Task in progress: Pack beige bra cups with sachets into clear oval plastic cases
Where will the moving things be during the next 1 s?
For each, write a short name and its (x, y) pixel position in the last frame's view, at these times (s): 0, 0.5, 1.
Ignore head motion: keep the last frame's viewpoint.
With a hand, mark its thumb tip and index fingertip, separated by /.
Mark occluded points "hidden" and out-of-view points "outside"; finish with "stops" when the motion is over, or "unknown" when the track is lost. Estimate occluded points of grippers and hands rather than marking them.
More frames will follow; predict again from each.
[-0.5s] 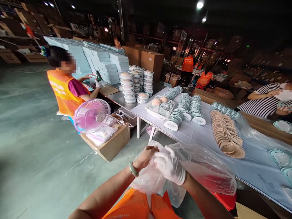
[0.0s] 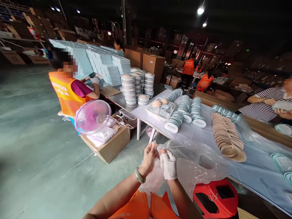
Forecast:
large translucent plastic bag: (185, 165) (187, 175) (184, 175)
left hand: (155, 143)/(158, 148) (164, 162)/(166, 147) (166, 162)/(163, 150)

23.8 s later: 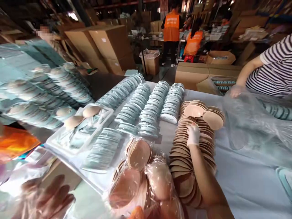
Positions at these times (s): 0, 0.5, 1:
clear bag of beige bra cups: (141, 182) (128, 208) outside

